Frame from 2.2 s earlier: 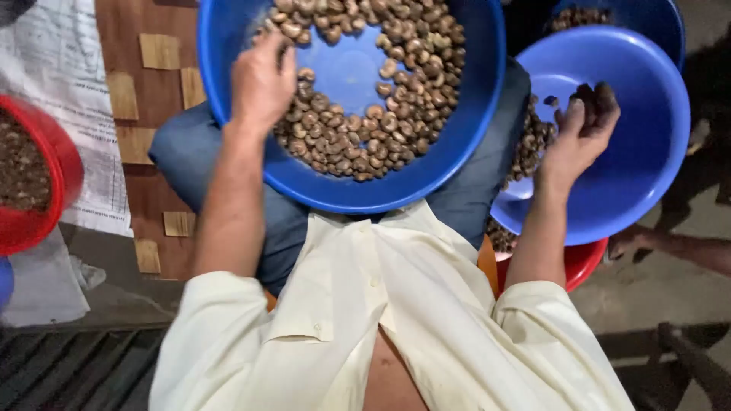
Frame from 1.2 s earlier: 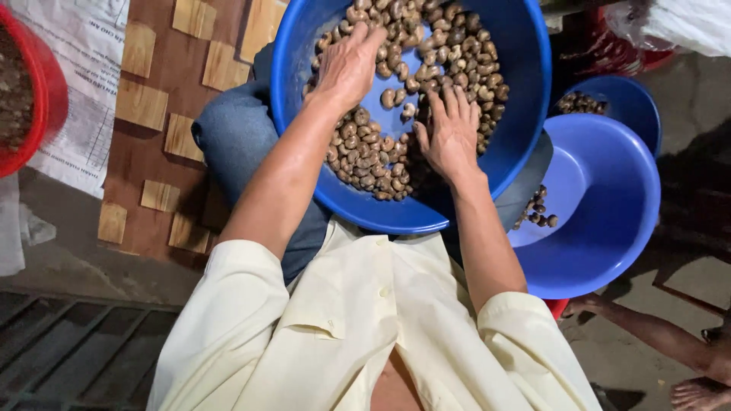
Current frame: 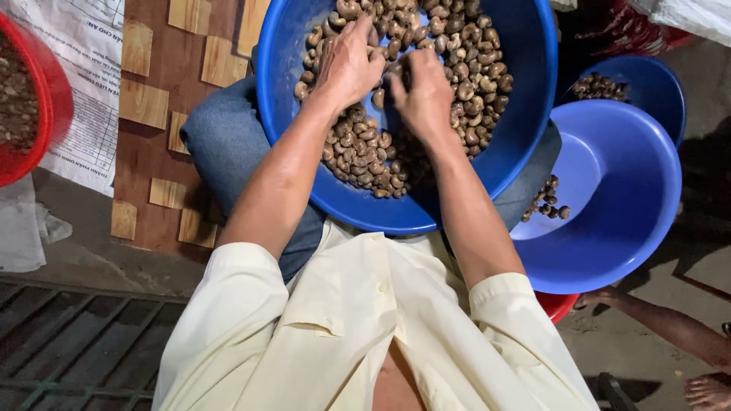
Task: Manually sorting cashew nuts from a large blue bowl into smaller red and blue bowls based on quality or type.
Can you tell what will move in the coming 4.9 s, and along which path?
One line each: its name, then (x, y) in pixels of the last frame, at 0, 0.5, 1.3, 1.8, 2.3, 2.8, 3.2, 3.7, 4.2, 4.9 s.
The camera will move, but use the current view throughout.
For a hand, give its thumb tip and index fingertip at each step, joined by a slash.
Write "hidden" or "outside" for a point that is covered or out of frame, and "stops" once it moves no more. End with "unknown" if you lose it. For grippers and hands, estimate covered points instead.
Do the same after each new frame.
handful of cashew nuts: hidden (467, 76) (457, 65) (467, 74) (480, 84) hidden hidden hidden (479, 83) (434, 117)
left hand: (373, 58)/(368, 14) (400, 57)/(400, 65) (395, 97)/(398, 96) (395, 81)/(390, 65) (414, 99)/(411, 87) (399, 98)/(400, 98) (412, 40)/(422, 47) (385, 69)/(388, 60) (422, 110)/(404, 128) (403, 63)/(411, 51)
right hand: (398, 71)/(406, 61) (478, 47)/(470, 55) (445, 62)/(452, 57) (409, 89)/(426, 79) (502, 54)/(486, 65) (431, 103)/(439, 90) (422, 92)/(440, 85) (425, 104)/(442, 96) (510, 52)/(492, 66) (420, 118)/(435, 114)

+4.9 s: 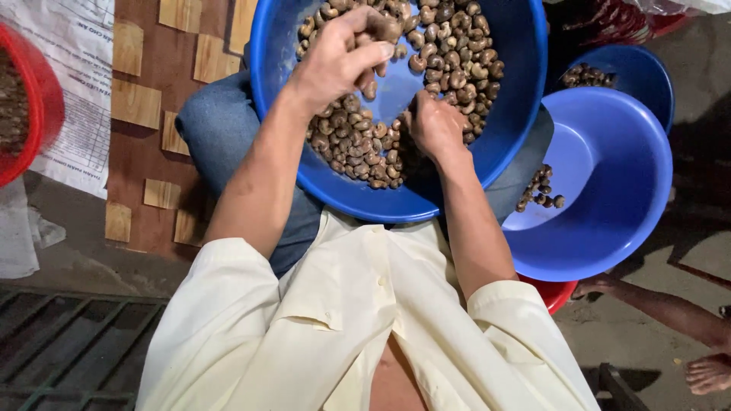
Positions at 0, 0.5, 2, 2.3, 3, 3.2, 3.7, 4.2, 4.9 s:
handful of cashew nuts: (422, 107) (392, 130) (533, 196) hidden hidden hidden hidden hidden hidden
handful of cashew nuts: (372, 43) (353, 74) hidden hidden hidden hidden hidden hidden hidden
left hand: (387, 52)/(395, 39) (359, 50)/(363, 44) (374, 52)/(364, 39) (380, 57)/(377, 51) (363, 85)/(358, 64) (356, 58)/(363, 43) (368, 78)/(364, 65) (375, 69)/(363, 62) (361, 48)/(354, 68)
right hand: (410, 111)/(425, 107) (392, 92)/(391, 109) (550, 191)/(565, 190) (529, 103)/(573, 64) (388, 63)/(384, 44) (391, 61)/(398, 38) (484, 40)/(469, 43) (404, 69)/(421, 52) (451, 47)/(450, 52)

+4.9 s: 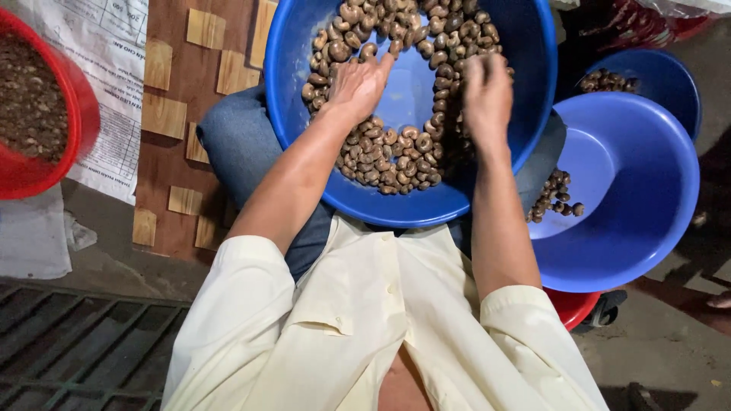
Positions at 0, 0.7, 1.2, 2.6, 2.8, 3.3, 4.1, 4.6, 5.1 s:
handful of cashew nuts: hidden hidden (481, 68) (453, 83) (464, 71) (400, 89) (590, 153) (544, 199) hidden
left hand: (383, 64)/(376, 82) (361, 20)/(367, 29) (352, 70)/(348, 74) (359, 47)/(349, 53) (360, 44)/(353, 66) (406, 83)/(398, 63) (352, 146)/(354, 107) (369, 87)/(364, 54) (355, 65)/(367, 62)
right hand: (472, 61)/(471, 66) (436, 87)/(458, 71) (510, 45)/(488, 44) (457, 50)/(437, 56) (483, 50)/(459, 48) (424, 55)/(383, 63) (629, 137)/(608, 135) (564, 202)/(552, 193) (564, 119)/(571, 103)

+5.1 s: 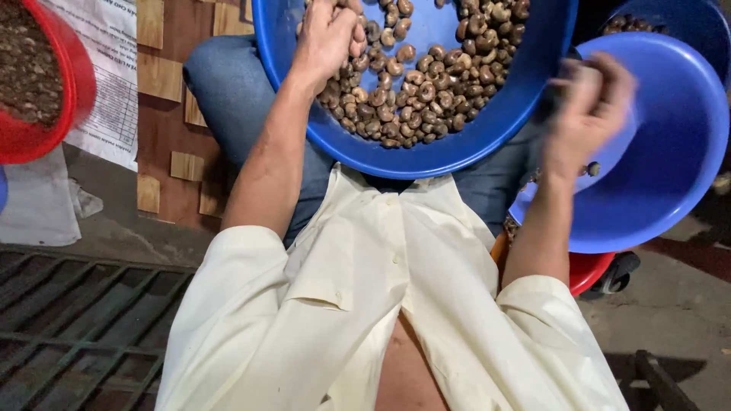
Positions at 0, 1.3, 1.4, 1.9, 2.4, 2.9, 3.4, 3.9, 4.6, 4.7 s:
handful of cashew nuts: hidden hidden hidden hidden (428, 35) (403, 40) (398, 35) (392, 30) (398, 33) (404, 28)
handful of cashew nuts: hidden hidden hidden (328, 14) hidden hidden hidden (328, 1) (350, 4) hidden
left hand: (348, 17)/(362, 12) (342, 85)/(346, 96) (360, 102)/(346, 96) outside (341, 26)/(344, 1) (345, 16)/(348, 25) outside outside outside/(370, 7) outside
right hand: (584, 73)/(594, 54) (392, 58)/(397, 53) (386, 66)/(383, 45) (379, 59)/(383, 54) outside/(421, 17) (388, 43)/(394, 29) (386, 39)/(385, 42) (386, 29)/(380, 23) (375, 30)/(381, 27) (387, 17)/(389, 19)

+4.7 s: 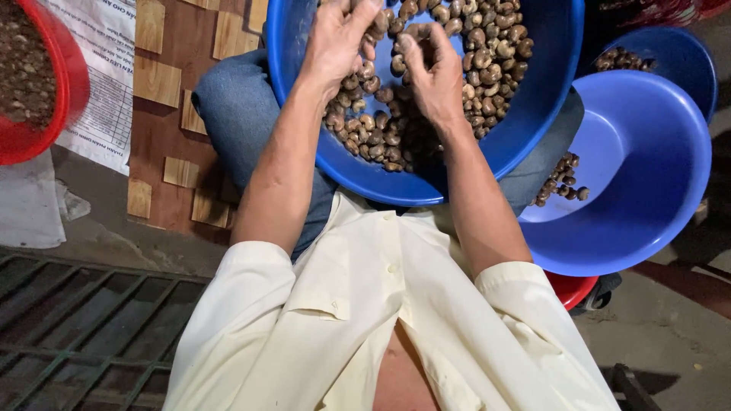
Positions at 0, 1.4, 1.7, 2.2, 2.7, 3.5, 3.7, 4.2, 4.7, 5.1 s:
handful of cashew nuts: (420, 50) hidden hidden hidden (446, 48) (433, 53) (466, 47) (414, 79) (454, 64) (615, 160)
left hand: (380, 2)/(383, 19) (338, 48)/(343, 69) (352, 65)/(344, 61) (353, 1)/(368, 9) (367, 20)/(369, 10) (349, 53)/(356, 25) (348, 48)/(349, 32) (428, 66)/(433, 45) (426, 57)/(425, 27) (418, 108)/(422, 90)
right hand: (405, 40)/(405, 41) (419, 26)/(407, 50) (374, 77)/(376, 69) (385, 51)/(382, 50) (465, 6)/(448, 23) (427, 15)/(418, 4) (489, 18)/(449, 17) (411, 61)/(394, 58) (482, 31)/(448, 27) (662, 155)/(641, 140)

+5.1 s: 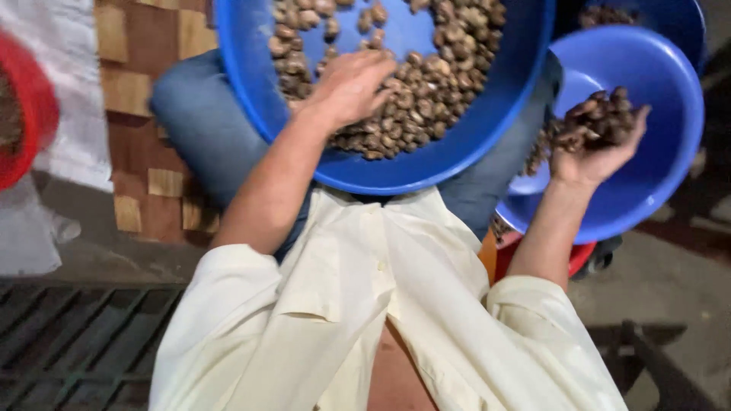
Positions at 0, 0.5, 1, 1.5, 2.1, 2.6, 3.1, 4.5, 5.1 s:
handful of cashew nuts: (597, 120) (562, 138) hidden hidden hidden hidden hidden hidden hidden
handful of cashew nuts: hidden hidden (353, 48) (361, 46) hidden hidden (373, 60) hidden hidden
left hand: (385, 89)/(387, 69) (369, 102)/(374, 97) (350, 51)/(352, 33) (363, 22)/(371, 28) (387, 105)/(401, 106) (381, 93)/(379, 95) (382, 49)/(400, 39) (369, 80)/(379, 70) (372, 97)/(385, 94)
right hand: (646, 108)/(623, 95) (595, 139)/(588, 135) (444, 87)/(448, 61) (390, 93)/(393, 72) (469, 42)/(464, 57) (414, 111)/(420, 101) (439, 79)/(432, 71) (403, 90)/(413, 67) (457, 39)/(459, 71)

